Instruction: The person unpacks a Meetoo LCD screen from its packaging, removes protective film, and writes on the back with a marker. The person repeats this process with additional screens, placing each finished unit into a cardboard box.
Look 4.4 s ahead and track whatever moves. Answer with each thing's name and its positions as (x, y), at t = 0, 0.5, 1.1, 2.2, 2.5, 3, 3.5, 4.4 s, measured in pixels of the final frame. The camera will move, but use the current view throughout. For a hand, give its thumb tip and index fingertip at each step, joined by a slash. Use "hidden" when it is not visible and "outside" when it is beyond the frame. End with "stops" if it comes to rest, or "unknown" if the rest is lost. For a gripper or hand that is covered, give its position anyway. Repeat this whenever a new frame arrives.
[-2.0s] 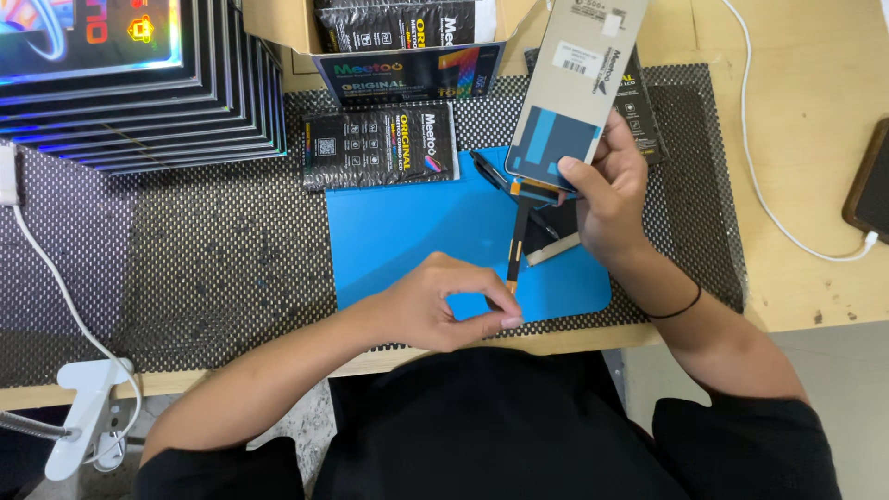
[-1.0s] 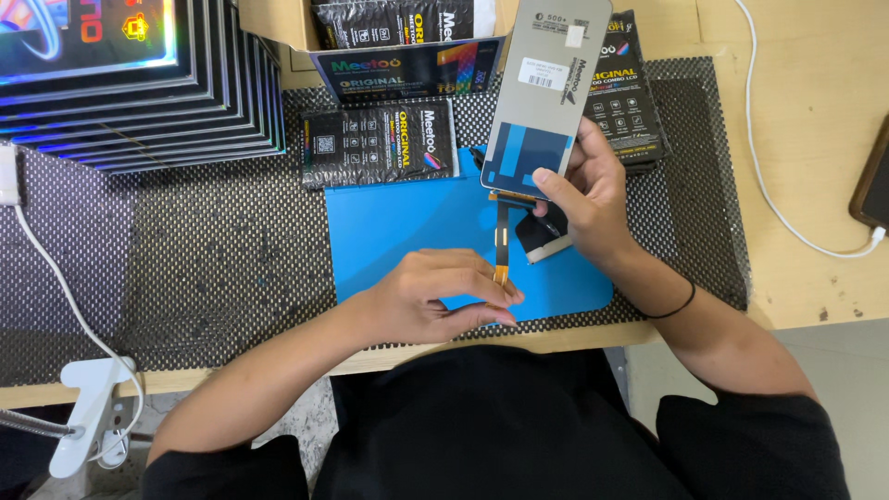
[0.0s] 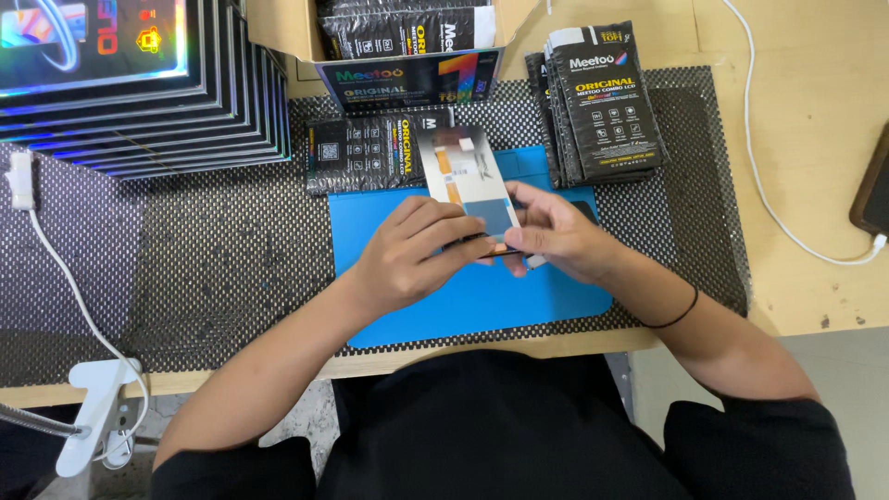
phone LCD screen with flex cable: (468, 187) (465, 216) (479, 168) (489, 180) (501, 195) (471, 264) (491, 257) (497, 219)
left hand: (488, 244)/(492, 246) (489, 253)/(476, 241) (415, 191)/(435, 186) (412, 175)/(422, 162) (436, 193)/(459, 177) (482, 229)/(487, 225) (481, 228)/(488, 229) (470, 220)/(486, 216)
right hand: (508, 235)/(476, 199) (516, 229)/(479, 229) (506, 211)/(526, 150) (565, 167)/(549, 164) (564, 193)/(563, 178) (500, 237)/(492, 231) (498, 250)/(488, 250) (506, 227)/(494, 229)

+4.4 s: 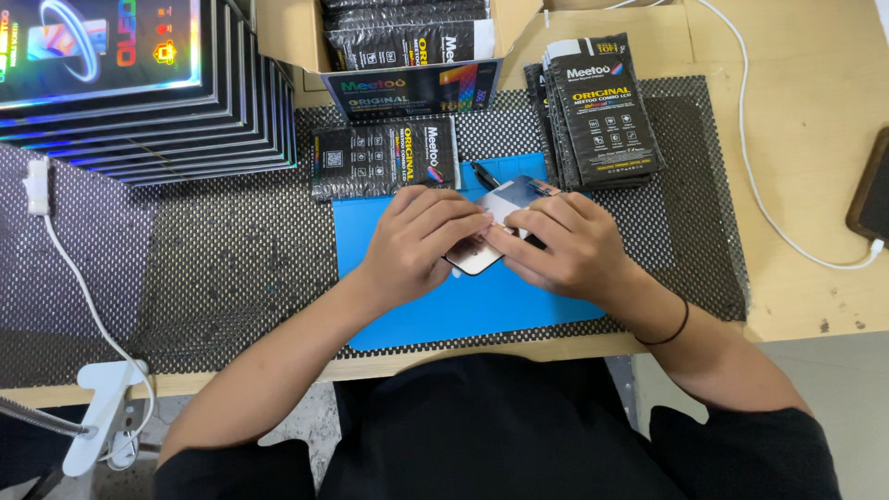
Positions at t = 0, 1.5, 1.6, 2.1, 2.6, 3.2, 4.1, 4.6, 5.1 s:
phone LCD screen with flex cable: (500, 222) (490, 212) (490, 211) (475, 186) (495, 159) (469, 249) (470, 273) (473, 279) (473, 280)
black marker pen: (486, 178) (486, 178) (486, 178) (486, 178) (486, 178) (486, 178) (528, 211) (506, 249) (506, 230)
left hand: (474, 224)/(489, 219) (443, 204)/(444, 207) (446, 204)/(447, 207) (438, 173)/(425, 147) (392, 165)/(414, 132) (434, 182)/(440, 181) (447, 229)/(439, 228) (454, 234)/(451, 231) (456, 236)/(452, 224)
right hand: (509, 230)/(497, 232) (550, 199)/(558, 209) (544, 197)/(556, 205) (500, 229)/(513, 158) (516, 199)/(497, 205) (512, 227)/(493, 230) (517, 224)/(534, 221) (461, 266)/(475, 262) (461, 244)/(485, 253)

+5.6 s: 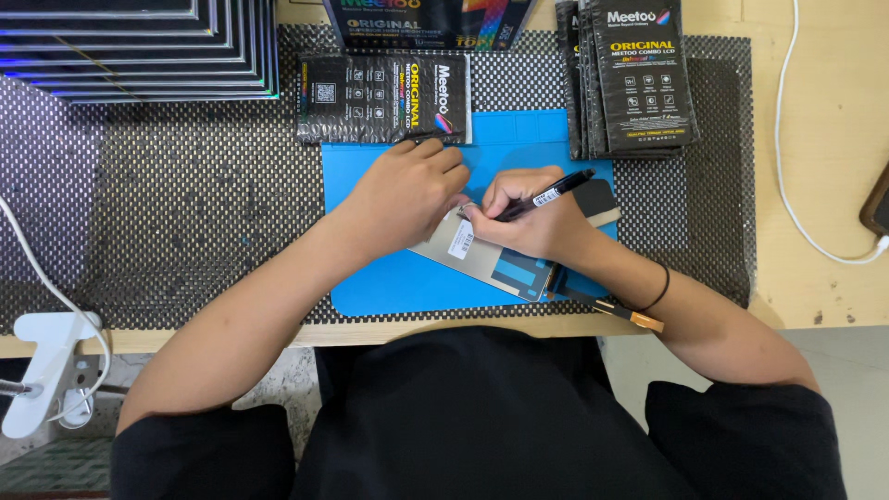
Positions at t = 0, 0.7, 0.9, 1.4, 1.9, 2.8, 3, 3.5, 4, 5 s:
phone LCD screen with flex cable: (472, 247) (471, 248) (472, 249) (472, 249) (472, 249) (492, 243) (502, 230) (546, 203) (561, 151) (617, 80)
black Meetoo bubble pouch: (385, 97) (385, 97) (385, 97) (385, 97) (385, 97) (385, 97) (385, 97) (389, 96) (402, 127) (454, 163)
black marker pen: (539, 199) (536, 200) (538, 197) (537, 196) (535, 199) (594, 184) stops
left hand: (459, 198)/(458, 182) (457, 198)/(458, 182) (455, 198)/(458, 182) (456, 197)/(458, 181) (456, 199)/(458, 183) (447, 254)/(453, 193) (462, 233)/(479, 167) (432, 139)/(422, 76) (447, 182)/(407, 69) (509, 206)/(458, 90)
right hand: (468, 207)/(492, 218) (465, 206)/(492, 217) (467, 203)/(493, 215) (467, 205)/(495, 215) (465, 204)/(494, 218) (527, 181)/(554, 127) (511, 198)/(501, 172) (563, 181)/(569, 81) (601, 134)/(639, 48) (642, 109)/(741, 59)

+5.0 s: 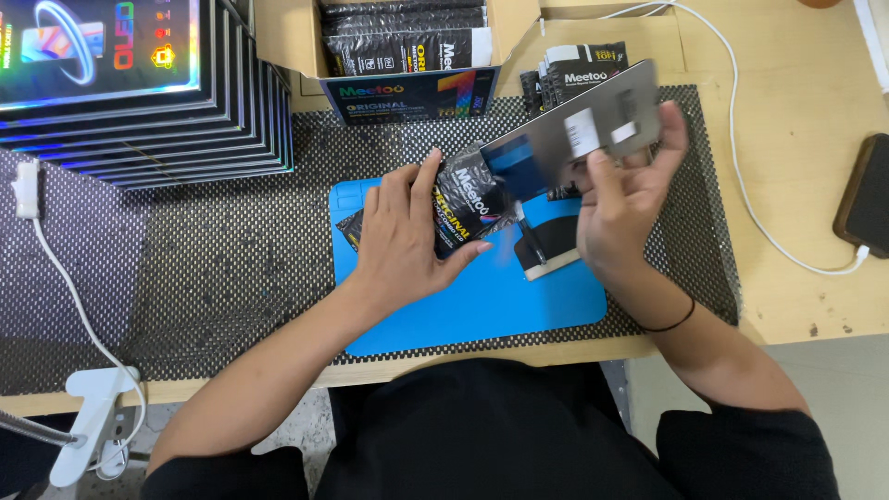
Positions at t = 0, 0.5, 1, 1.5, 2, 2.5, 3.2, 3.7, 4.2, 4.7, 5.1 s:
black Meetoo bubble pouch: (433, 212) (435, 197) (449, 119) (430, 19) (421, 33) hidden hidden hidden hidden hidden hidden
black Meetoo bubble pouch with white label: (590, 72) (590, 72) (590, 72) (590, 72) (590, 72) (590, 72) (598, 109) (637, 63) (486, 187) (470, 200) (463, 203)
left hand: (488, 245)/(434, 154) (480, 242)/(436, 147) (416, 136)/(423, 118) (415, 31)/outside (441, 41)/(413, 11) (444, 43)/(405, 47) (441, 41)/(408, 41) (437, 45)/(421, 27) (495, 297)/(458, 166) (457, 262)/(450, 160) (440, 245)/(453, 167)
right hand: (598, 154)/(671, 108) (488, 226)/(496, 178) (555, 180)/(558, 132) (545, 187)/(532, 177) (537, 188)/(525, 183) (569, 164)/(559, 165) (586, 131)/(636, 94) (654, 93)/(718, 37) (468, 273)/(487, 222) (588, 173)/(557, 184) (556, 174)/(544, 193)

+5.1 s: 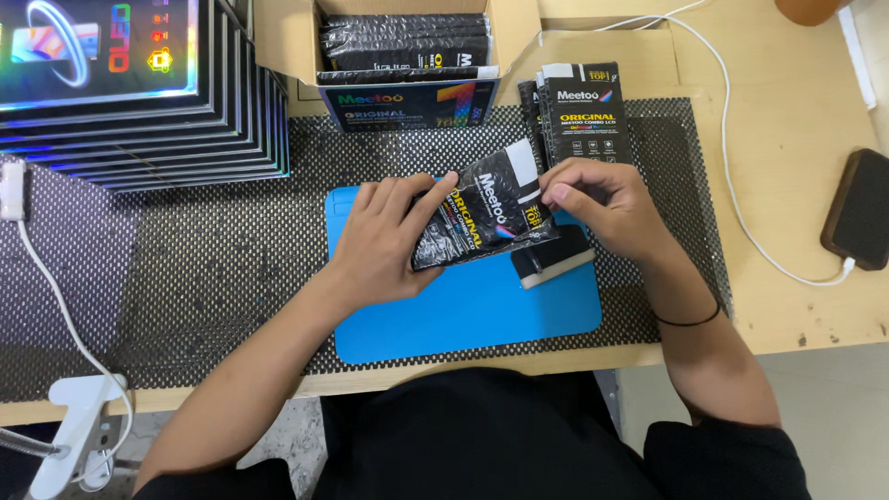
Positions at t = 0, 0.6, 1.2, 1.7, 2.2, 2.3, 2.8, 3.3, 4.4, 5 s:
black Meetoo bubble pouch with white label: (465, 212) (464, 207) (454, 190) (418, 175) stops
phone LCD screen with flex cable: hidden hidden (555, 166) (596, 178) (511, 252) (493, 223) (480, 165) (488, 155) stops
left hand: (439, 253)/(454, 176) (432, 237)/(457, 176) (428, 233)/(453, 177) (417, 227)/(413, 167) (491, 278)/(492, 269) (466, 248)/(466, 243) (484, 269)/(483, 237) (475, 263)/(490, 251) (472, 259)/(491, 257) (482, 260)/(486, 241)
right hand: (556, 184)/(544, 203) (553, 188)/(538, 198) (573, 165)/(569, 187) (681, 116)/(652, 133) (535, 192)/(525, 213) (512, 219)/(505, 210) (502, 249)/(487, 230) (507, 228)/(486, 217) (502, 229)/(483, 216) (493, 239)/(481, 217)

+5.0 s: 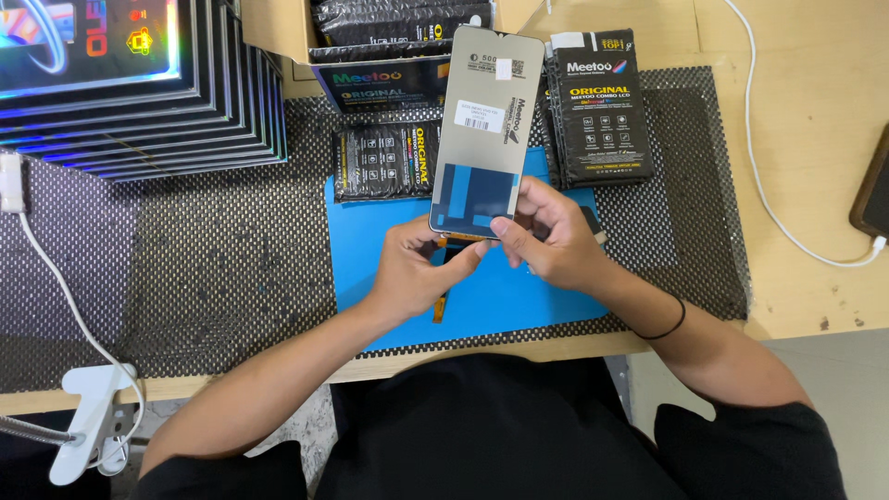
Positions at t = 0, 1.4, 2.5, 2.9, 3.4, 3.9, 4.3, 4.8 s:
phone LCD screen with flex cable: (486, 133) (576, 78) (583, 89) (488, 151) (458, 233) (451, 249) (419, 240) (420, 191)
left hand: (486, 245)/(490, 225) (497, 299)/(505, 297) (493, 307)/(503, 302) (480, 271)/(510, 323) (494, 304)/(488, 298) (487, 291)/(478, 278) (398, 261)/(413, 233) (340, 161)/(367, 165)
right hand: (498, 223)/(485, 200) (586, 136)/(569, 126) (574, 168)/(565, 158) (517, 227)/(499, 214) (499, 271)/(491, 280) (496, 263)/(489, 288) (484, 254)/(487, 223) (483, 247)/(481, 234)

